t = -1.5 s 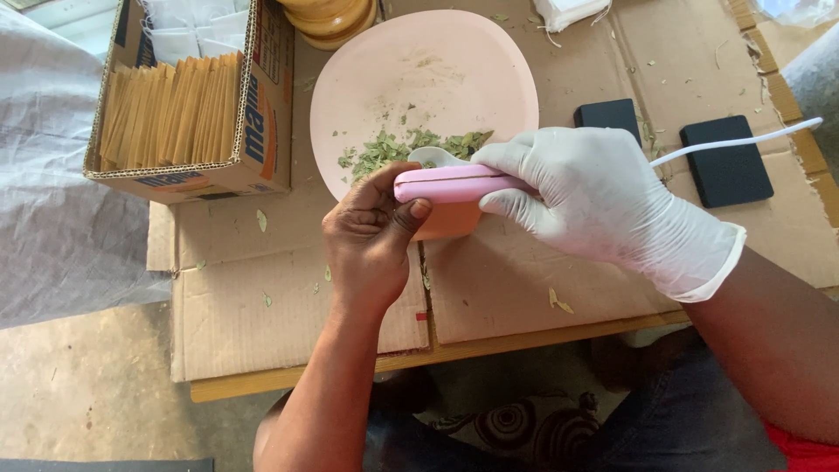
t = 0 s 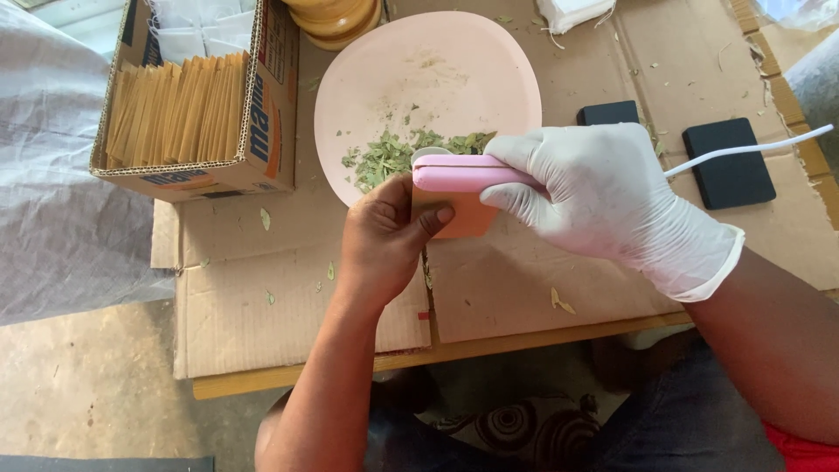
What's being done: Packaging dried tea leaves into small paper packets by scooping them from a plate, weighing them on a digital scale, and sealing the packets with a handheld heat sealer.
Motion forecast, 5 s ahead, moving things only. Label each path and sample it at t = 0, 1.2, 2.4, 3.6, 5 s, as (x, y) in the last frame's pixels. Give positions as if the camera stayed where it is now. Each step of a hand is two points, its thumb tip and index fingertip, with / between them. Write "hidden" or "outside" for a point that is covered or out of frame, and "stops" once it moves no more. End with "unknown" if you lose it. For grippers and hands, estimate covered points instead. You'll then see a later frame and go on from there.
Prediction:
pink handheld heat sealer: (496, 172) (496, 172) (497, 172) (498, 173) (602, 54)
brown paper packet: (456, 212) (457, 212) (459, 212) (460, 213) (454, 195)
left hand: (448, 208)/(444, 184) (447, 204)/(446, 201) (447, 204)/(447, 202) (448, 205)/(446, 209) (438, 199)/(441, 186)
right hand: (484, 188)/(496, 167) (486, 190)/(501, 170) (487, 190)/(503, 170) (487, 189)/(504, 170) (576, 82)/(597, 47)

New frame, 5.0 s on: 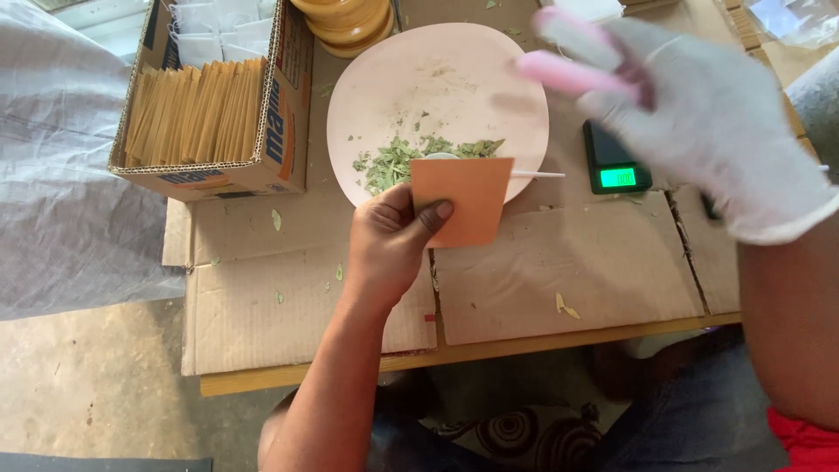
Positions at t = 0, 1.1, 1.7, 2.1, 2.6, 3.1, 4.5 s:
pink handheld heat sealer: (606, 68) (672, 93) stops
brown paper packet: (461, 201) (439, 175) (457, 180) (466, 177) (260, 92) (148, 93) (209, 96)
left hand: (446, 204)/(448, 192) (430, 178)/(429, 173) (431, 128)/(419, 110) (451, 138)/(456, 113) (196, 80)/(190, 72) (93, 128)/(52, 103) (192, 136)/(201, 105)
right hand: (581, 94)/(602, 61) (479, 158)/(467, 138) (479, 161)/(463, 156) (485, 146)/(463, 135) (483, 148)/(478, 112) (476, 160)/(465, 131) (477, 160)/(468, 134)

